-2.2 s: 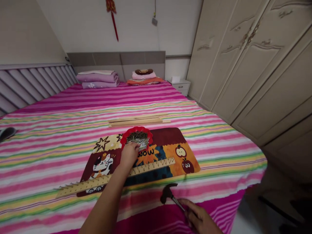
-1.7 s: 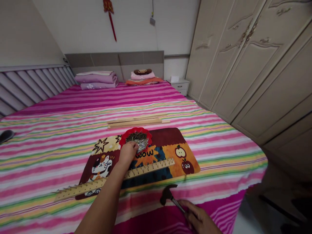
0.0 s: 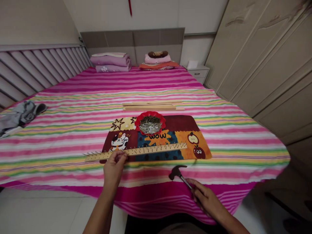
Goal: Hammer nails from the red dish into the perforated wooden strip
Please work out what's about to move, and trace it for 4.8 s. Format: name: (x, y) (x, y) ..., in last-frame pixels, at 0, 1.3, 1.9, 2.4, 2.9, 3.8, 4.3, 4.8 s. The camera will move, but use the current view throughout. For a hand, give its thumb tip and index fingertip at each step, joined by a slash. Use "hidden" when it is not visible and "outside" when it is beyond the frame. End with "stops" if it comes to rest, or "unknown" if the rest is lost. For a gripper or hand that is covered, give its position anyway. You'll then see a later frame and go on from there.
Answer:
claw hammer: (185, 181) (145, 156) (148, 166) (177, 194) (178, 196) (190, 186) (191, 183) (191, 183)
perforated wooden strip with nails: (136, 151) (136, 151) (136, 151) (146, 150) (155, 148) (173, 146) stops
left hand: (126, 153)/(124, 154) (129, 154)/(131, 154) (129, 156)/(130, 154) unknown
right hand: (192, 187)/(185, 179) (153, 163)/(143, 152) (156, 175)/(145, 163) (183, 201)/(174, 192) (184, 203)/(174, 195) (197, 193)/(189, 186) (198, 190)/(189, 182) (198, 189)/(188, 182)

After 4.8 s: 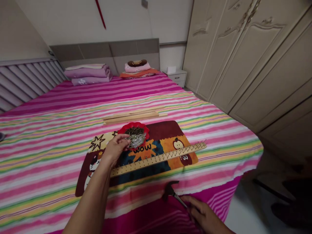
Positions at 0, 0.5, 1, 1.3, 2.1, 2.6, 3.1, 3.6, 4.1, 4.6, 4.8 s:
claw hammer: (179, 199) (179, 201) (179, 200) (180, 199) (169, 168) (172, 180) (178, 193) stops
metal nail: (130, 139) (139, 165) (150, 160) (152, 160) (151, 160) (151, 161) hidden hidden hidden hidden hidden
metal nail: hidden hidden hidden hidden hidden hidden hidden hidden (130, 141) (135, 153) (143, 161)
left hand: (131, 140)/(129, 137) (139, 166)/(138, 164) (150, 162)/(149, 161) (151, 161)/(151, 161) (150, 163)/(152, 163) (150, 164)/(152, 164) (140, 155)/(141, 153) (136, 143)/(138, 144) (130, 140)/(129, 140) (135, 152)/(132, 151) (143, 161)/(141, 161)
right hand: (186, 206)/(176, 199) (186, 208)/(178, 200) (188, 209)/(178, 200) (189, 209)/(178, 200) (179, 178)/(168, 164) (182, 190)/(171, 175) (185, 201)/(177, 191) (186, 202)/(177, 193) stops

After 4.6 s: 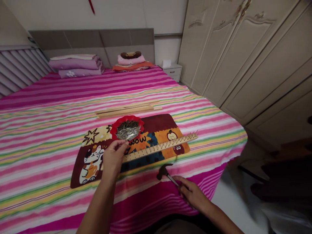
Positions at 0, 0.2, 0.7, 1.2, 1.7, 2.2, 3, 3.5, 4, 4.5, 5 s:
claw hammer: (172, 179) (172, 180) (173, 180) (172, 180) (159, 157) (153, 159) (171, 178) stops
metal nail: (129, 144) (137, 151) (142, 153) (142, 153) (142, 153) (140, 155) hidden hidden hidden hidden hidden
metal nail: hidden hidden hidden hidden hidden hidden hidden hidden (118, 136) (134, 155) (138, 154)
left hand: (129, 142)/(126, 142) (137, 151)/(135, 151) (141, 154)/(141, 153) (142, 154)/(142, 153) (141, 155)/(143, 154) (140, 157)/(143, 155) (124, 137)/(127, 138) (125, 137)/(125, 138) (118, 136)/(118, 133) (135, 156)/(132, 156) (137, 156)/(137, 156)
right hand: (179, 186)/(172, 178) (179, 186)/(171, 178) (179, 186)/(171, 179) (178, 187)/(171, 179) (165, 165)/(157, 154) (161, 167)/(151, 155) (178, 185)/(171, 178) stops

